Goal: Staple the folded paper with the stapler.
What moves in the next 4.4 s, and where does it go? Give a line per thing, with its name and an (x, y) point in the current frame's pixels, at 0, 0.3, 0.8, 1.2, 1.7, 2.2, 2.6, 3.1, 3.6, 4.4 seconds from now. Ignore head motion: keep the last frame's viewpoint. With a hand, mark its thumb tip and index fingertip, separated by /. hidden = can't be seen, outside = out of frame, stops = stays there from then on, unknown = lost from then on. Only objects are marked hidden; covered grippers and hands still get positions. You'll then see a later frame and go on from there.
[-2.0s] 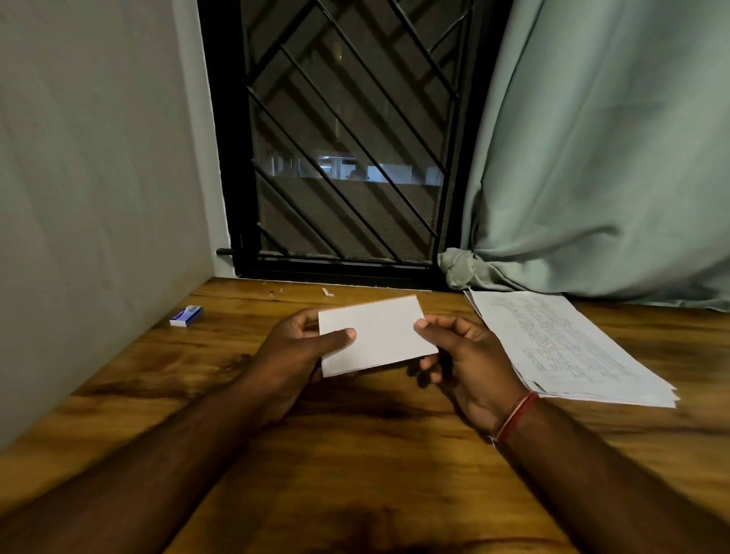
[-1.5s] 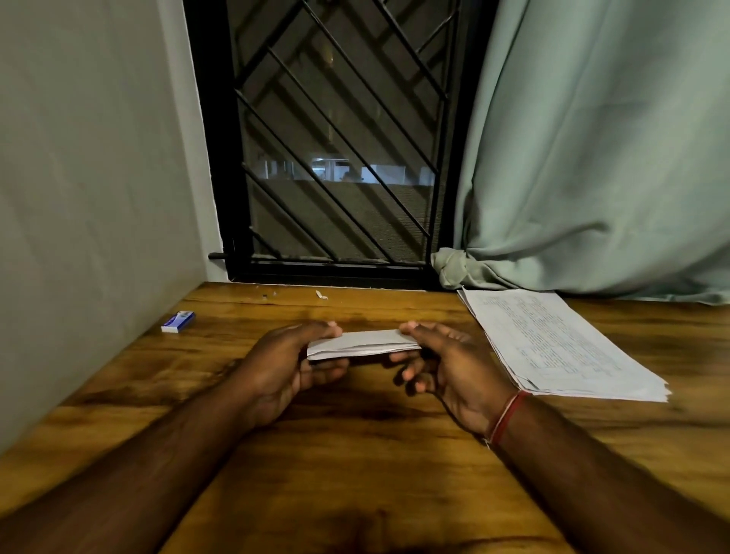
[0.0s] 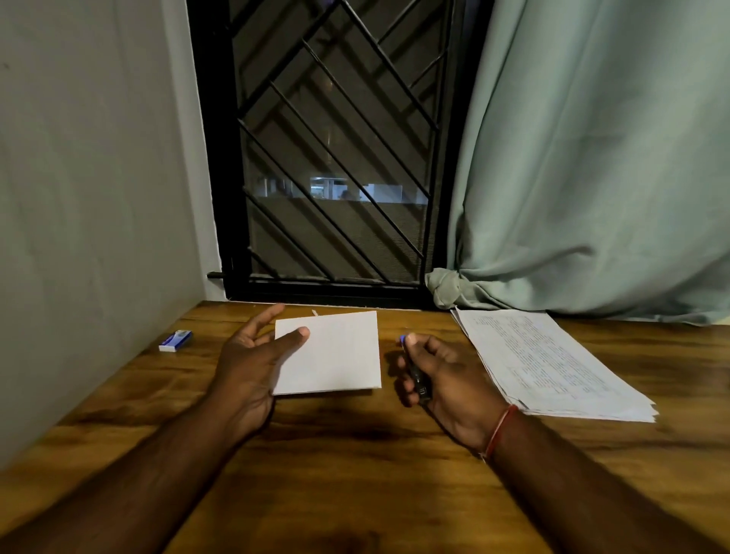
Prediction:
folded white paper: (327, 353) (321, 342) (326, 333) (324, 332) (336, 327) (341, 339) (349, 358) stops
small blue and black stapler: (416, 370) (399, 382) (376, 395) (368, 384) (371, 371) (380, 363) (380, 380) (388, 378) (401, 360) (402, 360)
left hand: (310, 332)/(290, 302) (298, 323)/(280, 302) (300, 318)/(279, 290) (295, 315)/(276, 287) (299, 318)/(286, 294) (322, 328)/(306, 305) (353, 344)/(346, 340) (354, 352)/(348, 349) (336, 342)/(334, 339) (333, 344)/(331, 341)
right hand: (406, 342)/(398, 348) (390, 353)/(382, 362) (364, 371)/(357, 370) (358, 381)/(359, 355) (367, 379)/(369, 344) (375, 369)/(377, 342) (355, 386)/(360, 353) (364, 375)/(364, 355) (376, 368)/(380, 343) (376, 371)/(382, 343)

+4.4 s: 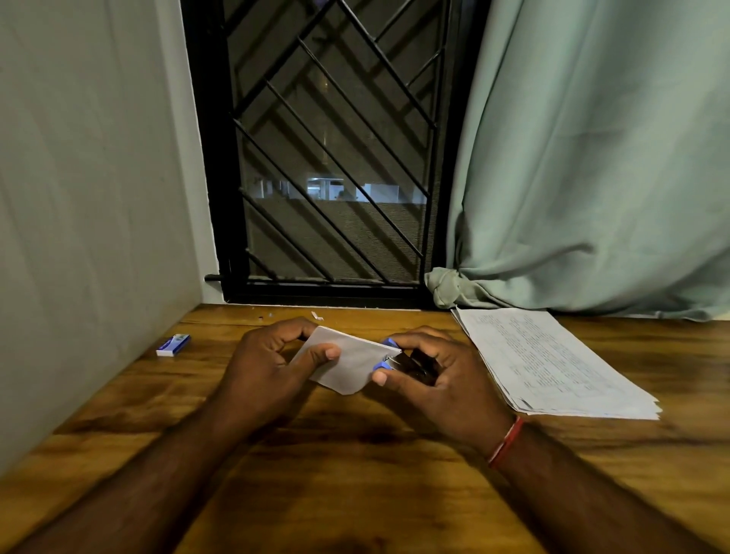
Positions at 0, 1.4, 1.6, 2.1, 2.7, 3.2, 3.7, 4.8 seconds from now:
folded white paper: (349, 359) (348, 360) (347, 361) (335, 370) hidden hidden (343, 362) (328, 383)
small blue and black stapler: (405, 361) (406, 364) (405, 365) (391, 371) (373, 380) (375, 384) (399, 366) (393, 404)
left hand: (335, 346)/(333, 343) (342, 344)/(338, 333) (344, 348)/(337, 340) (371, 399)/(357, 313) (389, 399)/(368, 372) (381, 396)/(369, 373) (360, 362)/(330, 286) (347, 360)/(324, 311)
right hand: (379, 373)/(384, 344) (385, 368)/(384, 355) (385, 367)/(382, 352) (377, 376)/(373, 360) (384, 391)/(374, 360) (393, 390)/(379, 363) (384, 360)/(379, 350) (387, 365)/(382, 349)

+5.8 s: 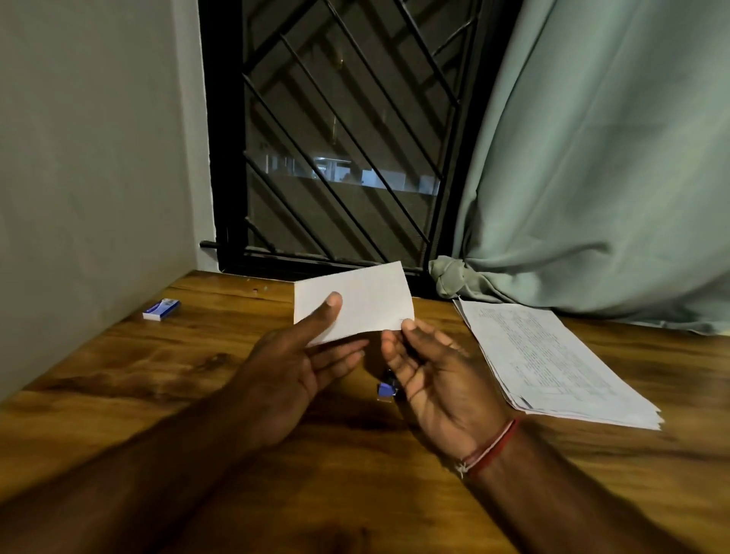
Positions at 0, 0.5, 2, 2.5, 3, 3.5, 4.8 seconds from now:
folded white paper: (354, 303) (321, 293) (334, 296) (333, 288) (334, 290) (344, 300) (324, 289)
left hand: (341, 304)/(341, 310) (359, 329)/(335, 306) (367, 340)/(337, 299) (364, 339)/(339, 307) (362, 341)/(334, 315) (369, 345)/(336, 305) (362, 336)/(344, 317)
right hand: (401, 331)/(399, 323) (380, 339)/(369, 337) (383, 346)/(378, 350) (387, 347)/(380, 351) (382, 346)/(375, 351) (377, 348)/(378, 366) (384, 346)/(377, 336)

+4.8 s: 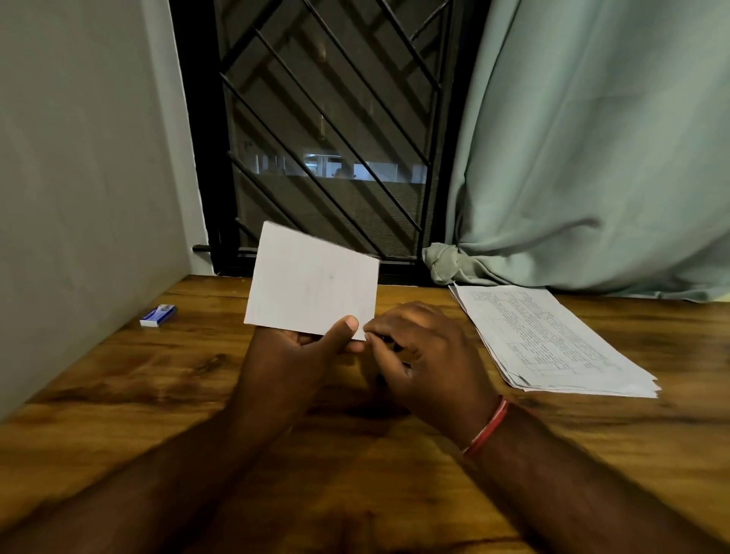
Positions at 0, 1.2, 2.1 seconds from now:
right hand: (378, 334)/(371, 325) (378, 340)/(380, 339) (376, 338)/(372, 337)

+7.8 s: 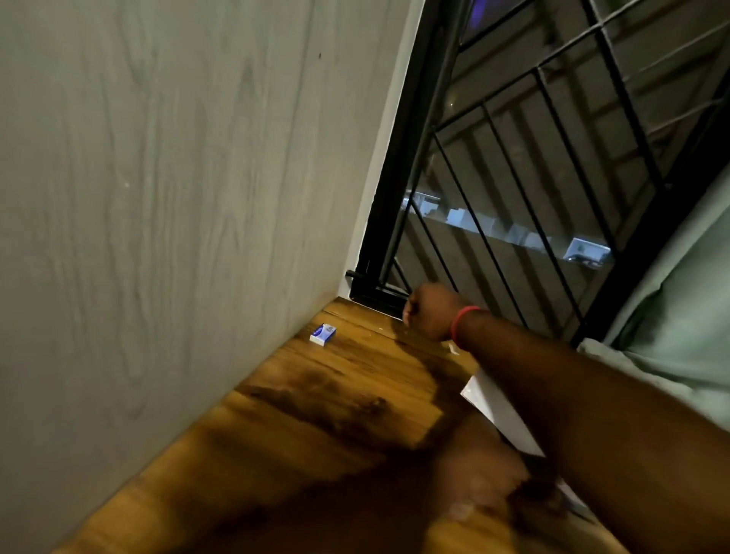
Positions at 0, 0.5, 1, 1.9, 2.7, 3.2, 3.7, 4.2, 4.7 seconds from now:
folded white paper: hidden hidden (487, 360) (518, 374) (506, 356) (507, 351) (519, 361) (532, 368) (535, 371)
small blue and black stapler: hidden hidden (598, 504) hidden (575, 497) (568, 452) (574, 450) (586, 448) (593, 449)
right hand: (409, 316)/(410, 323) (394, 325)/(396, 332) (557, 305)/(561, 305) (568, 428)/(563, 443) (562, 519)/(561, 469) (572, 435)/(548, 415) (579, 434)/(557, 401) (591, 434)/(568, 403) (588, 433)/(575, 407)

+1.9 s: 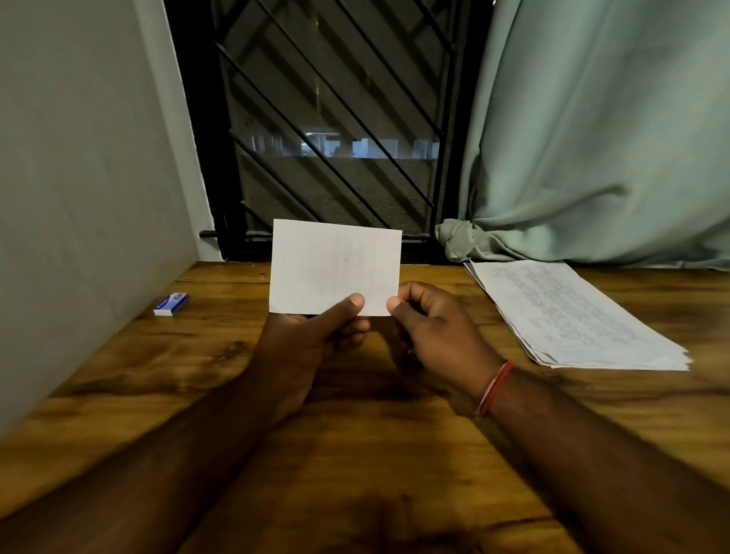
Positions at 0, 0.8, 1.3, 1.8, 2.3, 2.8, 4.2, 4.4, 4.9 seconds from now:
folded white paper: (334, 268) (318, 256) (311, 251) (325, 257) (329, 258) (334, 260) (315, 269) (323, 271) (319, 275)
small blue and black stapler: hidden (420, 352) (385, 319) (383, 316) (389, 310) (392, 308) (423, 305) (426, 305) (421, 312)
left hand: (359, 303)/(343, 282) (345, 289)/(346, 294) (341, 282)/(343, 289) (352, 290)/(341, 283) (357, 291)/(349, 281) (359, 293)/(352, 281) (346, 282)/(343, 278) (354, 287)/(354, 286) (339, 287)/(328, 274)
right hand: (390, 299)/(387, 313) (408, 374)/(412, 336) (383, 303)/(372, 295) (380, 300)/(374, 280) (387, 296)/(379, 278) (386, 296)/(380, 279) (373, 302)/(385, 282) (377, 307)/(387, 284) (376, 316)/(392, 248)

